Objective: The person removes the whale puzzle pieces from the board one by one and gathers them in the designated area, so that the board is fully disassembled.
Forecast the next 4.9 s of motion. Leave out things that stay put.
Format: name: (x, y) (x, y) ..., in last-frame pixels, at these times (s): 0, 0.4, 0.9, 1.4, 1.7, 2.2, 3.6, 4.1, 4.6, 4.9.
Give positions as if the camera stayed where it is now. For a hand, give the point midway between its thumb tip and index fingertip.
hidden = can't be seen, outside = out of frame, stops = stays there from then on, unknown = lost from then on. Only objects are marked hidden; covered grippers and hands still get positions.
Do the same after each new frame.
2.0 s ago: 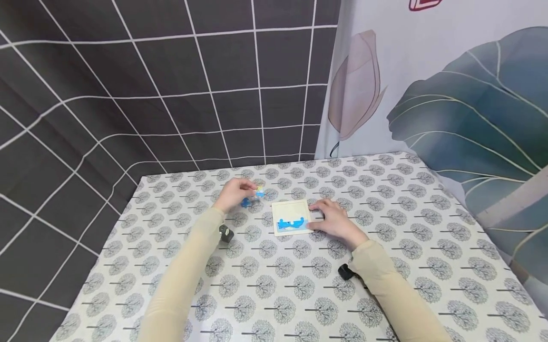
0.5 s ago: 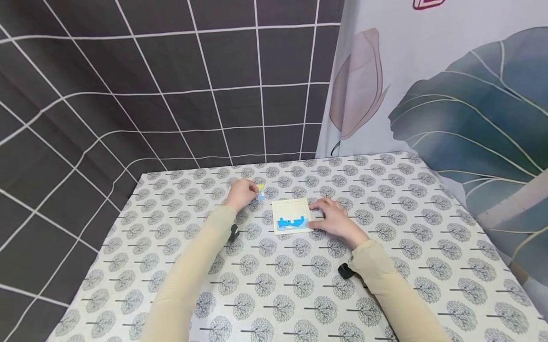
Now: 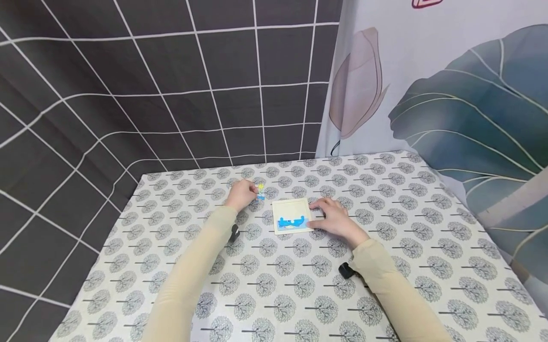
left hand: (260, 195) (259, 195) (266, 196) (279, 207) (283, 213) (287, 223) stops
right hand: (312, 215) (313, 215) (313, 216) (313, 216) (313, 215) (313, 215) (303, 223) stops

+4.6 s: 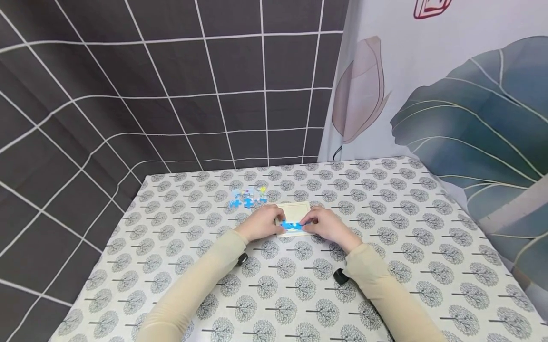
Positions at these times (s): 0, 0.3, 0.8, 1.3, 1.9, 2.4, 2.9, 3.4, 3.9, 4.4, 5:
blue corner puzzle piece: (285, 226) (285, 226) (285, 225) (283, 225) (265, 216) (236, 211) stops
left hand: (289, 227) (289, 227) (289, 227) (286, 221) (267, 212) (237, 204) (234, 210) stops

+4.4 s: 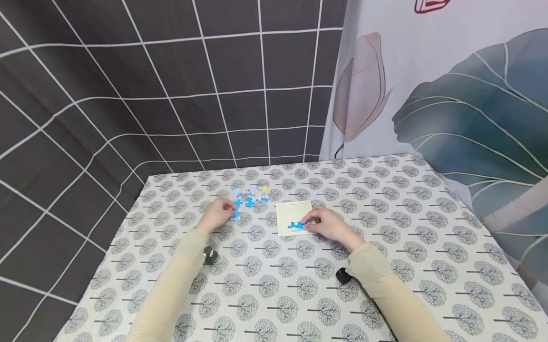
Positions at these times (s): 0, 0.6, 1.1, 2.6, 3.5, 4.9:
left hand: (236, 211) (237, 212) (238, 207) (294, 226) stops

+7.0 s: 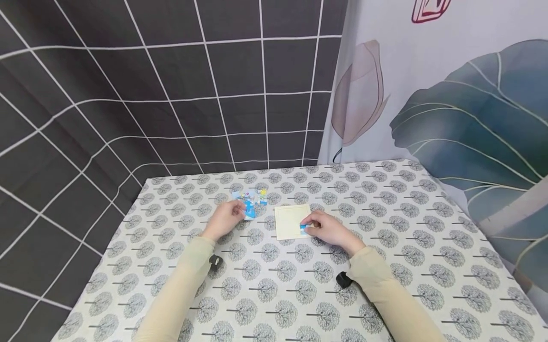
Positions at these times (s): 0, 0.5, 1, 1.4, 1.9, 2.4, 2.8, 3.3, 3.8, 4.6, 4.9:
left hand: (248, 212) (247, 217) (248, 219) (250, 220) (251, 219) (259, 213) (276, 214) (297, 226) (304, 234) stops

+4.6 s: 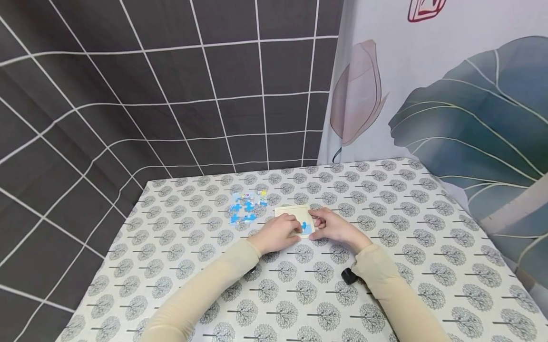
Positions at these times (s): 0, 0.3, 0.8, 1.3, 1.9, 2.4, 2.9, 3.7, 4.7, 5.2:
two-tone blue corner puzzle piece: (306, 228) (307, 228) (307, 228) (305, 227) (305, 227) (304, 227) (292, 221) (264, 213) stops
left hand: (305, 237) (306, 234) (308, 235) (305, 228) (307, 229) (305, 227) (293, 219) (264, 211) (264, 215) (263, 216)

